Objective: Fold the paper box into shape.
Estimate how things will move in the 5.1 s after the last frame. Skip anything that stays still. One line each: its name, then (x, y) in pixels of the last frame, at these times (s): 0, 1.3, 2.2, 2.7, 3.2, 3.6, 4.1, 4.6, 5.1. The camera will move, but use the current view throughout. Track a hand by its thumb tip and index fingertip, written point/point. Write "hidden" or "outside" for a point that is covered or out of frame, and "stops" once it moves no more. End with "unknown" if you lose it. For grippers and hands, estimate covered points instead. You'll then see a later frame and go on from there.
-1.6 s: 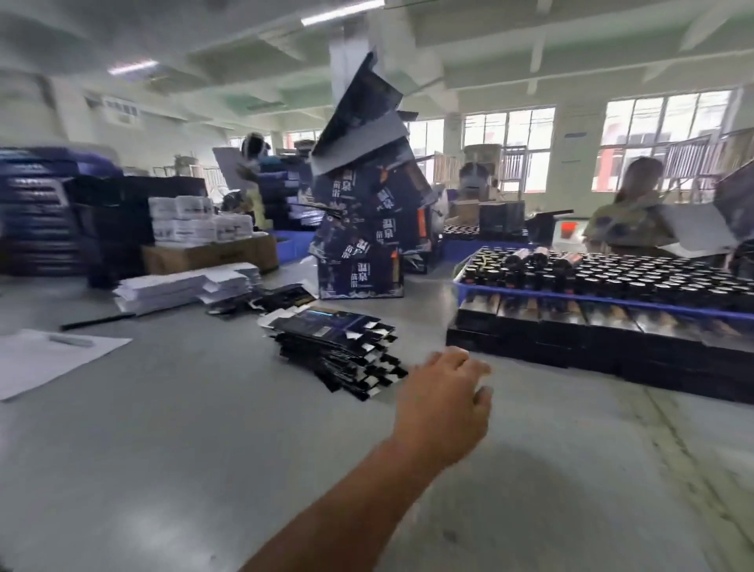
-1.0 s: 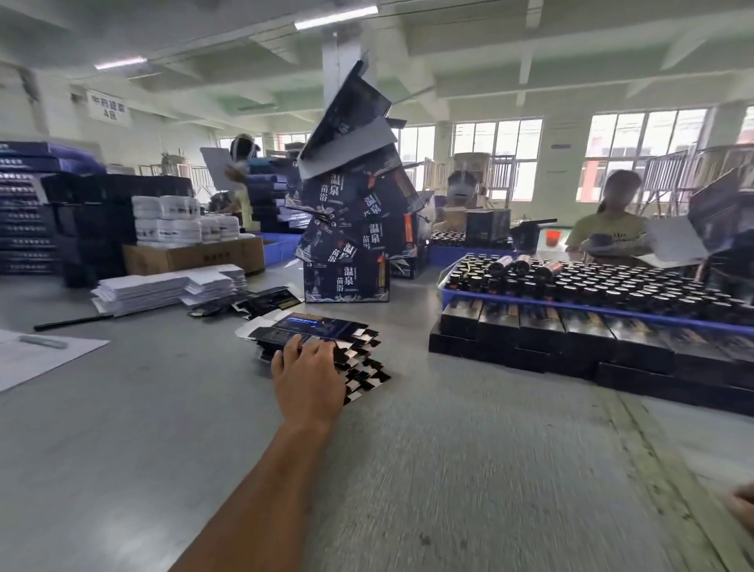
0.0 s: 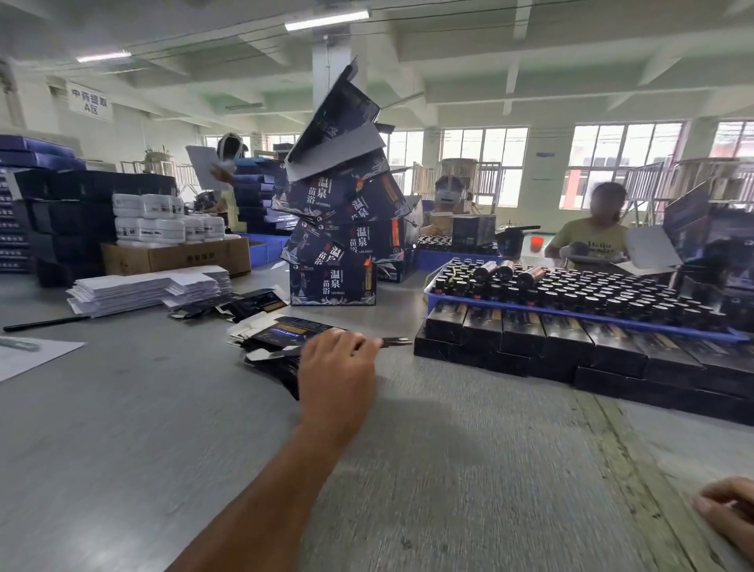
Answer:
dark printed paper box: hidden (537, 459) (545, 452) (565, 442) (564, 445) (559, 448) (558, 450) (557, 442) (570, 455)

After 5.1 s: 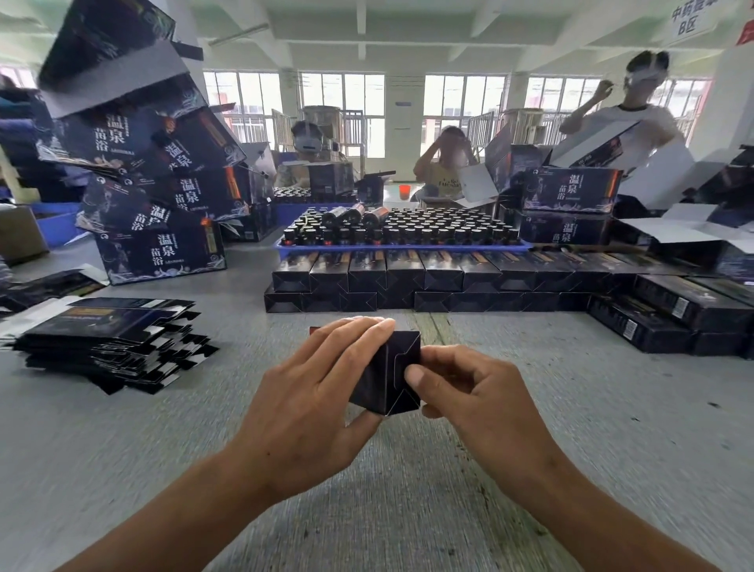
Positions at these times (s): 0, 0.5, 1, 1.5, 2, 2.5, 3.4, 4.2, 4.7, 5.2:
dark printed paper box: (375, 370) (380, 376) (378, 372) (374, 337) (376, 351) (396, 386) (388, 391) (388, 398) stops
left hand: (389, 405)/(383, 318) (393, 410)/(393, 324) (392, 407)/(387, 320) (362, 389)/(389, 315) (357, 343)/(353, 299) (379, 384)/(375, 338) (369, 367)/(355, 311) (370, 367)/(373, 329) (358, 345)/(377, 327) (353, 329)/(377, 324)
right hand: (409, 374)/(408, 352) (408, 374)/(413, 369) (409, 374)/(410, 360) (407, 368)/(429, 322) (398, 410)/(399, 367) (412, 385)/(419, 341) (414, 386)/(420, 330) (438, 351)/(416, 314) (440, 351)/(438, 322) (443, 344)/(430, 310)

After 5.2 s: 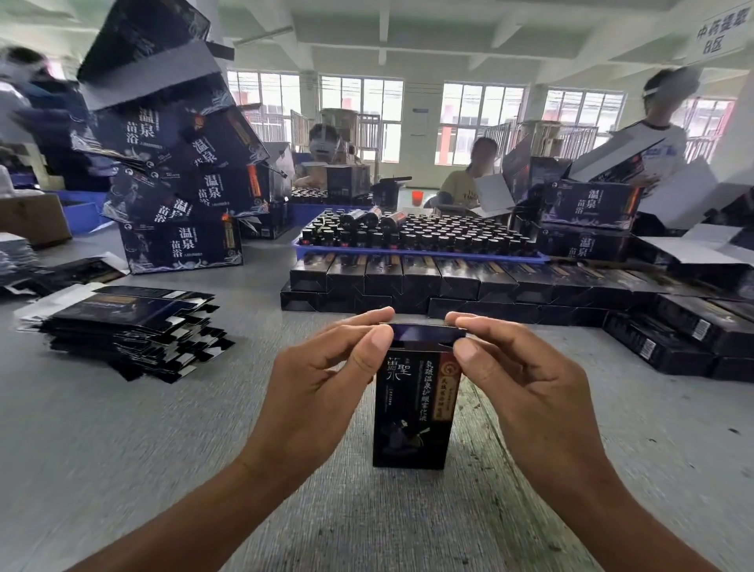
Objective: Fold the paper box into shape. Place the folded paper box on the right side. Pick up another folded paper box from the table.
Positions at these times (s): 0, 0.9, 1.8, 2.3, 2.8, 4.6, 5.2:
dark printed paper box: (416, 401) (417, 402) (470, 319) (681, 317) (660, 319) stops
dark printed paper box: (120, 305) (120, 305) hidden hidden hidden hidden (348, 398)
left hand: (381, 332)/(403, 328) (395, 356)/(400, 328) (355, 383)/(339, 337) unknown
right hand: (469, 352)/(457, 317) (461, 356)/(448, 340) (481, 367)/(491, 320) (672, 330)/(687, 313) (607, 339)/(624, 311) unknown

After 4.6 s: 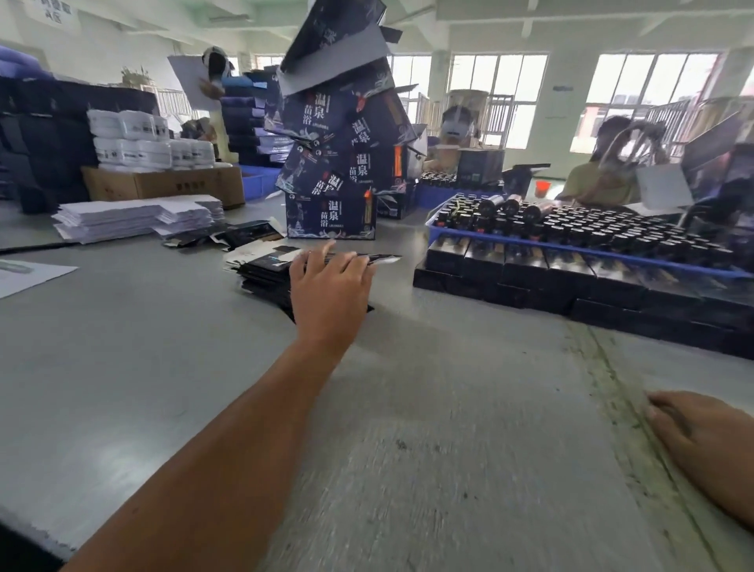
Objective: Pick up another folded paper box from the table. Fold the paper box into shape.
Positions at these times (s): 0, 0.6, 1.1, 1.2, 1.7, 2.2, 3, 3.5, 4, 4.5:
dark printed paper box: hidden (530, 376) (564, 388) (565, 386) (568, 373) (580, 374) (607, 357) (601, 359) (594, 357) (589, 356)

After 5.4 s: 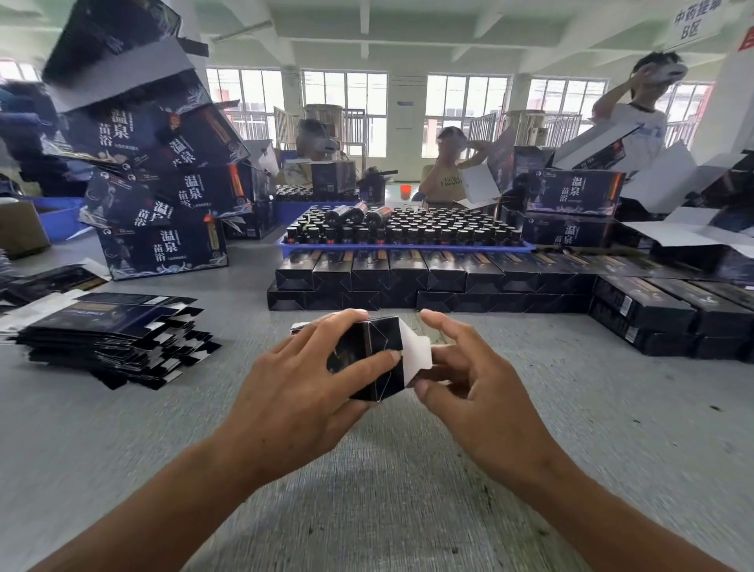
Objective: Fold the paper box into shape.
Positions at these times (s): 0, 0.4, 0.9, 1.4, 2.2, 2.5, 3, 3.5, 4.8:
dark printed paper box: (363, 359) (368, 366) (375, 372) (380, 374) (387, 331) (374, 370) (388, 382) stops
left hand: (362, 404)/(381, 348) (385, 407)/(382, 321) (395, 411)/(383, 318) (405, 414)/(389, 319) (351, 334)/(316, 279) (376, 351)/(360, 316) (373, 349)/(345, 301) (361, 353)/(365, 315) (365, 335)/(369, 326)
right hand: (414, 381)/(417, 313) (408, 365)/(411, 335) (409, 372)/(409, 358) (409, 371)/(414, 367) (422, 402)/(417, 354) (394, 386)/(404, 351) (418, 369)/(420, 327) (415, 366)/(432, 303) (436, 336)/(421, 307)

